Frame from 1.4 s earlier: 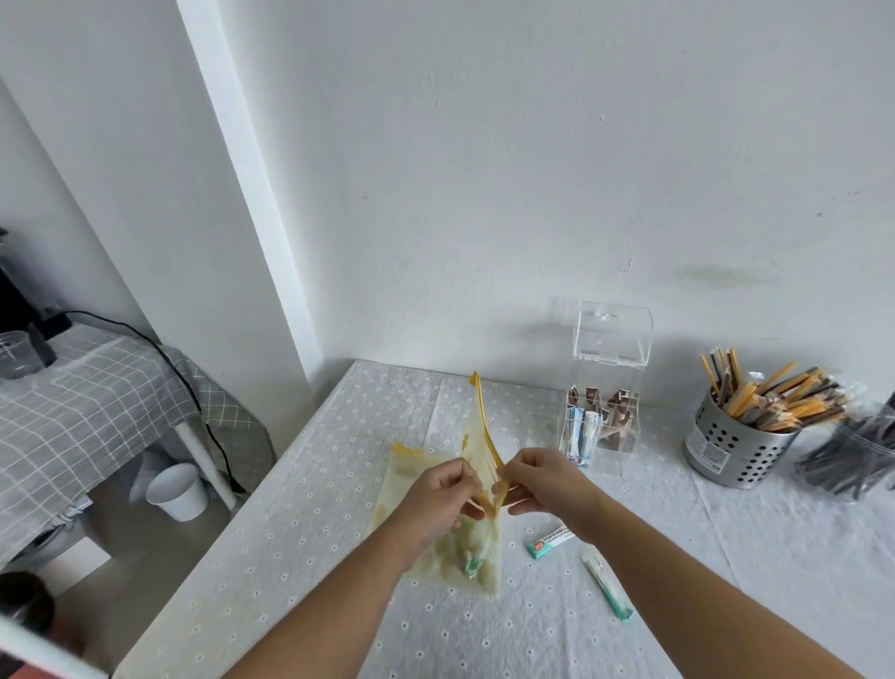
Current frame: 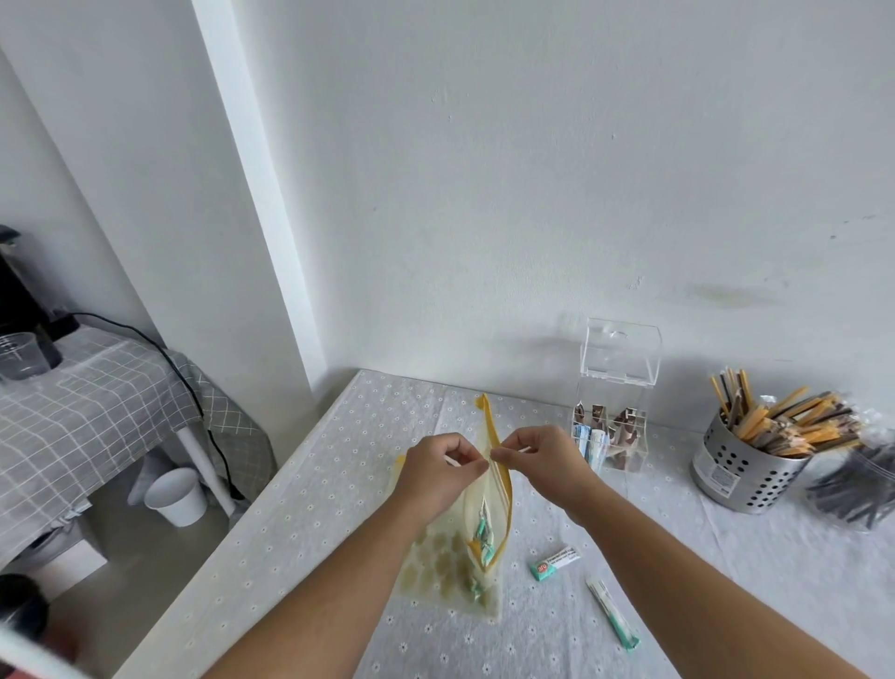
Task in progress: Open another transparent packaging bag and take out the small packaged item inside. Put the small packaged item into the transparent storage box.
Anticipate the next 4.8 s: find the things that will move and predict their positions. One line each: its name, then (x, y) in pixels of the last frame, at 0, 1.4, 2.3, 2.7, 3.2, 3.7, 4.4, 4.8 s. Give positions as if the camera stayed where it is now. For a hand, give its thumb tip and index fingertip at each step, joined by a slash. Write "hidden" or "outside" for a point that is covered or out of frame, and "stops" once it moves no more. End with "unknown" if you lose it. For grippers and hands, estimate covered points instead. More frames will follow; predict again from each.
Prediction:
translucent zip bag with yellow seal: (485, 501) (483, 463) (487, 497) (488, 498) (498, 499) (495, 485) (511, 468) (507, 462)
small bunch of green and white sachets: hidden hidden hidden hidden (474, 537) (492, 508) (617, 401) (636, 421)
left hand: (488, 460)/(482, 464) (430, 439)/(472, 407) (444, 515)/(475, 437) (450, 517)/(479, 439) (458, 514)/(486, 438) (463, 493)/(488, 420) (479, 465)/(505, 402) (470, 460)/(496, 402)
right hand: (491, 448)/(496, 463) (525, 423)/(513, 418) (490, 502)/(471, 490) (497, 518)/(490, 525) (492, 525)/(484, 528) (497, 481)/(483, 483) (628, 383)/(625, 381) (641, 403)/(636, 403)

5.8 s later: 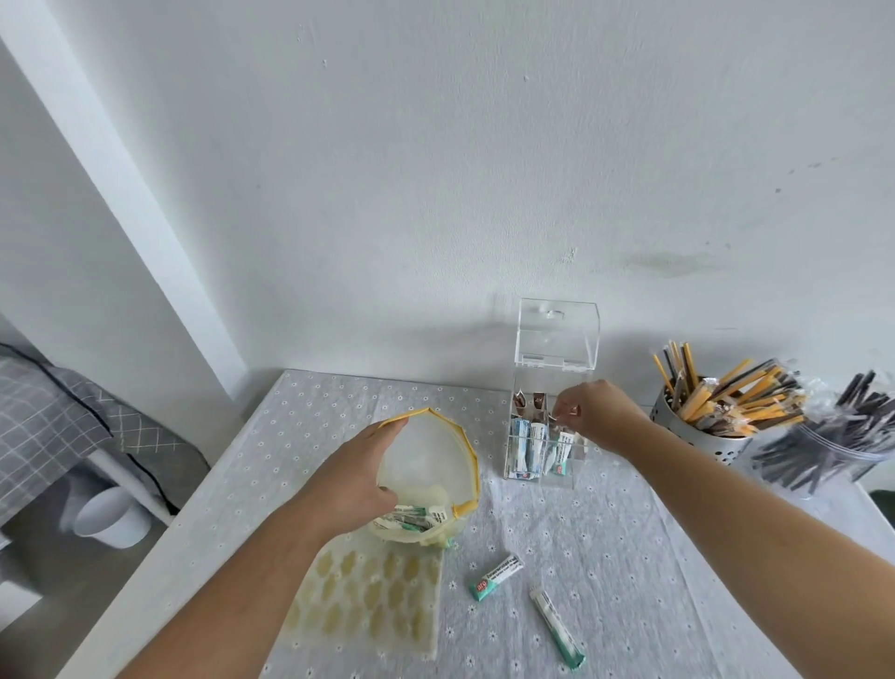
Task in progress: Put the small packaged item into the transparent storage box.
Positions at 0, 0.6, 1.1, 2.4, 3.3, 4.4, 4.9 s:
translucent zip bag with yellow seal: (422, 482) (412, 497) (424, 509) (429, 489) (433, 488) (426, 499) (409, 516)
small bunch of green and white sachets: hidden hidden hidden (561, 397) (567, 432) hidden hidden
left hand: (386, 485)/(410, 414) (383, 516)/(400, 429) (382, 536)/(406, 442) (392, 479)/(415, 421) (395, 480)/(419, 424) (402, 510)/(420, 432) (364, 543)/(396, 458)
right hand: (561, 418)/(556, 417) (440, 477)/(434, 470) (427, 546)/(421, 509) (566, 375)/(565, 378) (577, 407)/(574, 415) (443, 496)/(429, 487) (394, 547)/(416, 520)

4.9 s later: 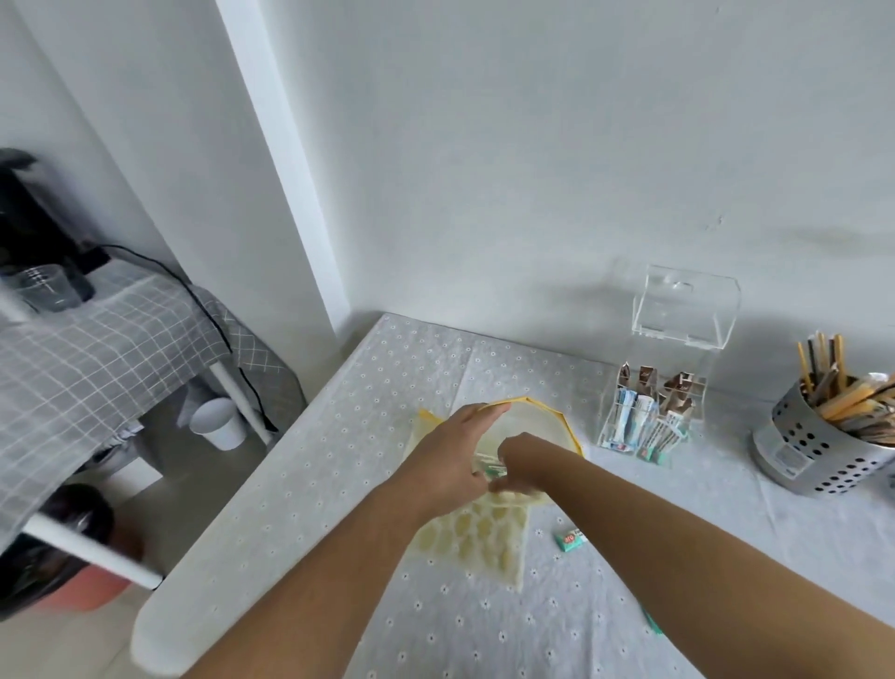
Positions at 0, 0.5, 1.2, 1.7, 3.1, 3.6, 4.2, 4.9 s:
translucent zip bag with yellow seal: (523, 456) (514, 461) (518, 458) (518, 459) (539, 450) stops
small bunch of green and white sachets: hidden hidden hidden (491, 462) (703, 368) (680, 404) (669, 423) (668, 423)
left hand: (478, 472)/(514, 400) (475, 475)/(506, 406) (479, 474)/(504, 403) (480, 474)/(508, 401) (507, 442)/(531, 385) stops
right hand: (489, 486)/(509, 468) (483, 489)/(501, 471) (499, 487)/(506, 470) (500, 461)/(490, 454) (719, 366)/(706, 366) (689, 389)/(682, 395) (673, 404)/(661, 402) (681, 408)/(669, 404)

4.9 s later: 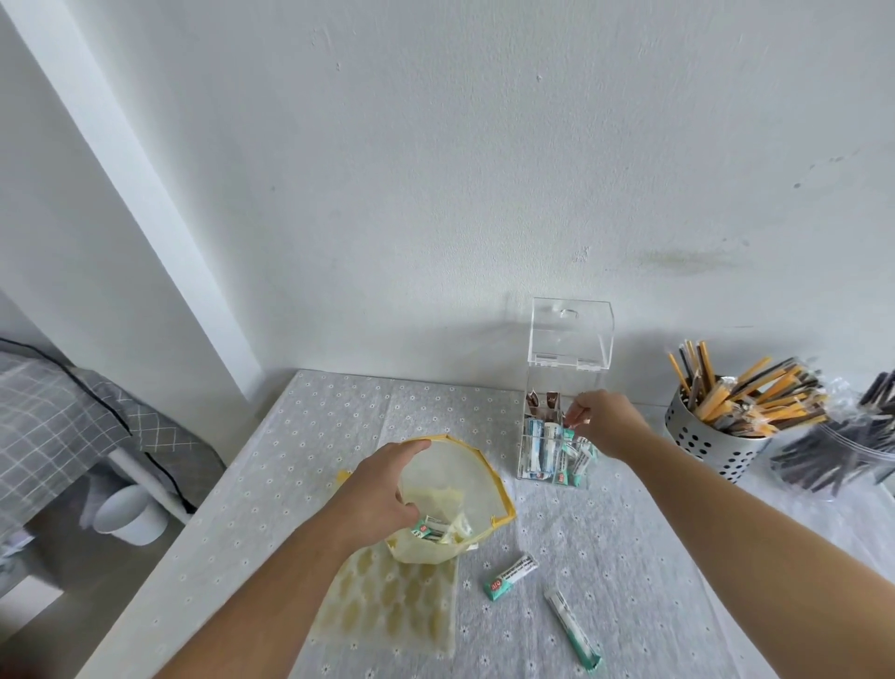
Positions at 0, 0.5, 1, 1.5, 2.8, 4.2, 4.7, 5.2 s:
translucent zip bag with yellow seal: (446, 501) (445, 519) (434, 539) (424, 536) (421, 531) (457, 496) stops
small bunch of green and white sachets: hidden hidden hidden hidden (413, 528) (580, 432) (590, 447) (583, 454)
left hand: (414, 505)/(434, 437) (421, 535)/(434, 451) (398, 571)/(420, 478) (392, 563)/(410, 472) (387, 558)/(408, 469) (427, 504)/(450, 428) stops
right hand: (582, 429)/(569, 429) (467, 504)/(458, 495) (446, 537)/(433, 521) (416, 552)/(419, 537) (411, 554)/(416, 536) (572, 414)/(596, 427) (586, 423)/(603, 422) (574, 436)/(567, 433)

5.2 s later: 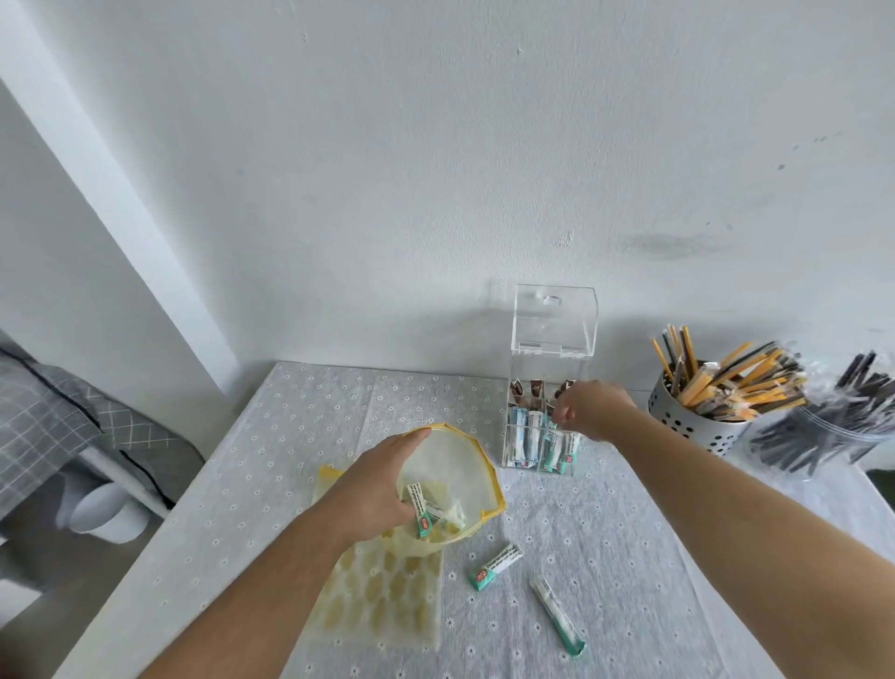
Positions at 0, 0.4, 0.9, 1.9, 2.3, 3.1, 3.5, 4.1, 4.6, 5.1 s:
translucent zip bag with yellow seal: (442, 491) (442, 491) (435, 506) (421, 509) (418, 510) (419, 509) (419, 509) (418, 505) (422, 503) (443, 488)
small bunch of green and white sachets: hidden hidden hidden hidden hidden (419, 529) (419, 546) (408, 516) (420, 484) (573, 394)
left hand: (411, 505)/(432, 425) (410, 501)/(431, 424) (410, 526)/(421, 436) (394, 533)/(406, 444) (383, 538)/(399, 449) (387, 536)/(401, 447) (383, 537)/(400, 450) (383, 530)/(399, 446) (387, 523)/(402, 436) (402, 491)/(428, 422)
right hand: (559, 425)/(552, 422) (567, 423)/(560, 423) (449, 493)/(440, 484) (416, 523)/(419, 511) (430, 508)/(425, 503) (407, 504)/(398, 498) (420, 547)/(400, 515) (405, 512)/(416, 505) (414, 472)/(416, 471) (574, 377)/(579, 388)

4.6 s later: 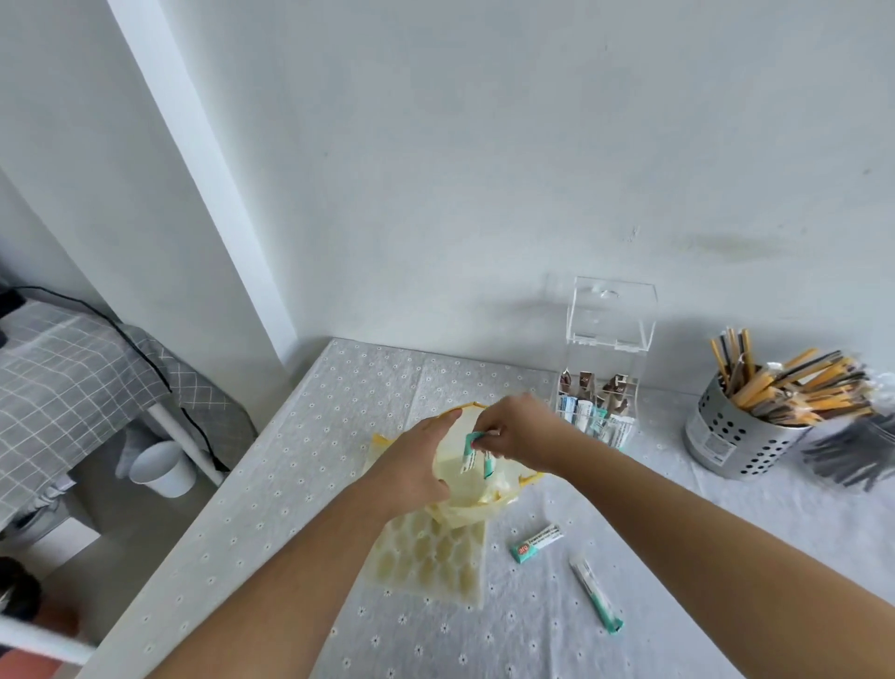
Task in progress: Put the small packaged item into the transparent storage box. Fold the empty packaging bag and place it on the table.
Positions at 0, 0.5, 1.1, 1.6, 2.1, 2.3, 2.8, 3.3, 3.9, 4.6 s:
translucent zip bag with yellow seal: (478, 470) (501, 458) (503, 458) (504, 460) (504, 460) (506, 460) (491, 454) (457, 475) (415, 514) (406, 525)
small bunch of green and white sachets: (478, 452) (631, 383) (609, 419) (606, 426) (606, 427) (604, 429) hidden hidden hidden hidden
left hand: (445, 484)/(462, 407) (462, 457)/(488, 396) (464, 460)/(490, 401) (466, 463)/(489, 402) (470, 459)/(493, 400) (472, 462)/(496, 402) (459, 447)/(471, 384) (403, 431)/(373, 388) (376, 503)/(356, 522) (389, 562)/(386, 503)
right hand: (475, 441)/(475, 440) (633, 367)/(637, 377) (611, 409)/(616, 403) (610, 402)/(613, 405) (621, 414)/(616, 407) (623, 414)/(612, 419) (575, 444)/(561, 406) (512, 453)/(507, 453) (477, 484)/(472, 486) (411, 553)/(433, 501)

